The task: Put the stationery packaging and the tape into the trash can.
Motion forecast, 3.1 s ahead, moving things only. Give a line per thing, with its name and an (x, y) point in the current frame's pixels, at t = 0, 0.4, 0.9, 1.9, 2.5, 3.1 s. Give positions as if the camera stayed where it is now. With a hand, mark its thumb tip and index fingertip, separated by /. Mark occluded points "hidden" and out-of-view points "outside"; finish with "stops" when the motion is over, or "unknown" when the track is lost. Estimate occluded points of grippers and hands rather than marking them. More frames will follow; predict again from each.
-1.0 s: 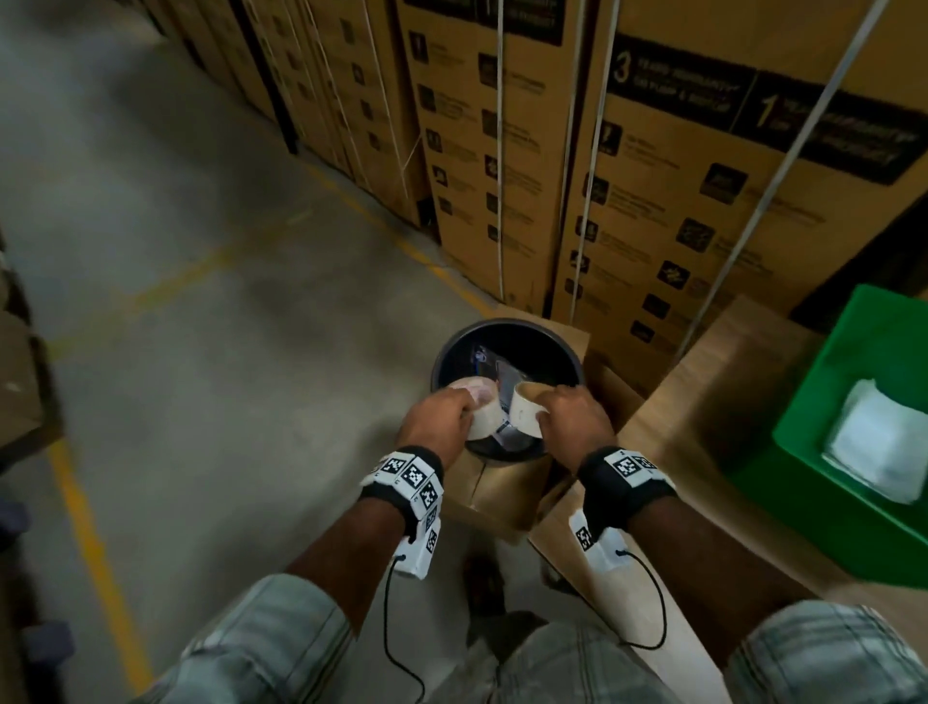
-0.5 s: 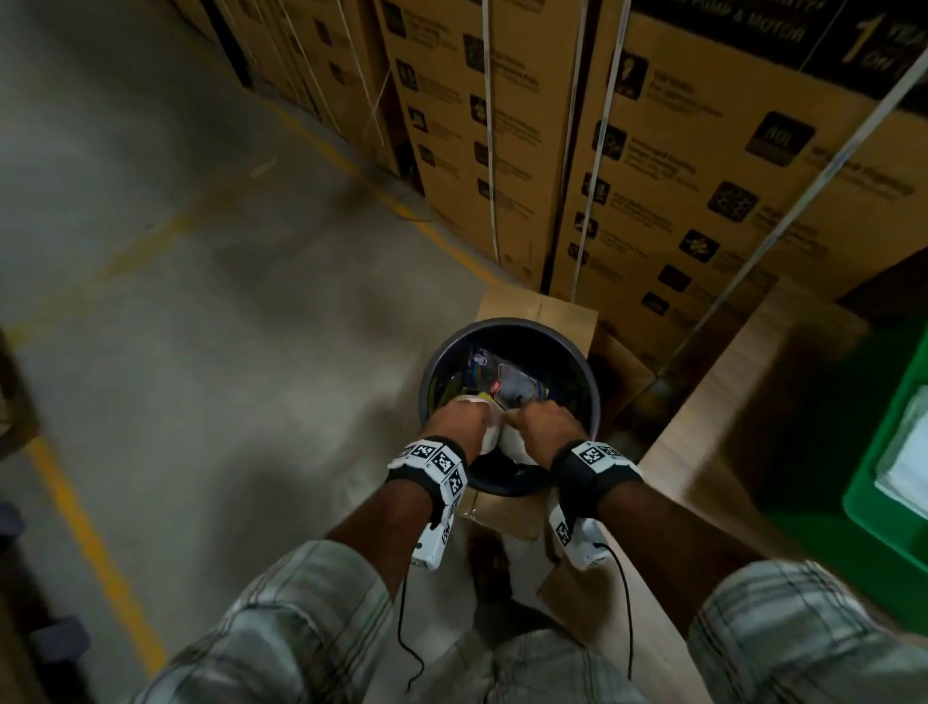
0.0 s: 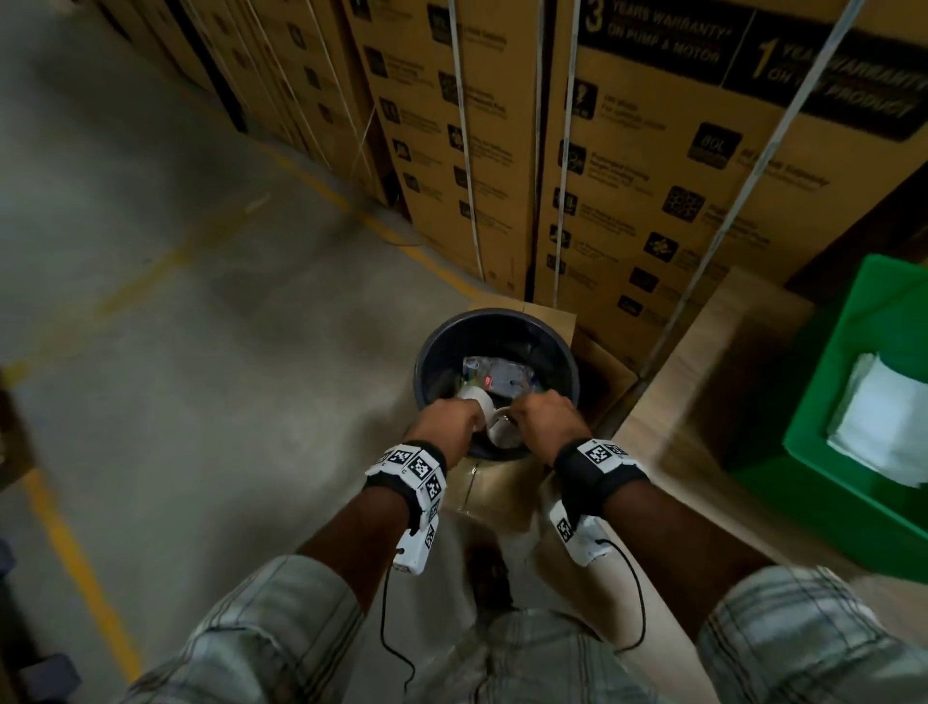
left hand: (478, 427)/(488, 421) (561, 511)/(570, 506) outside outside outside (527, 628)/(530, 613)
right hand: (511, 423)/(515, 422) (625, 527)/(617, 528) outside outside outside (660, 637)/(629, 601)

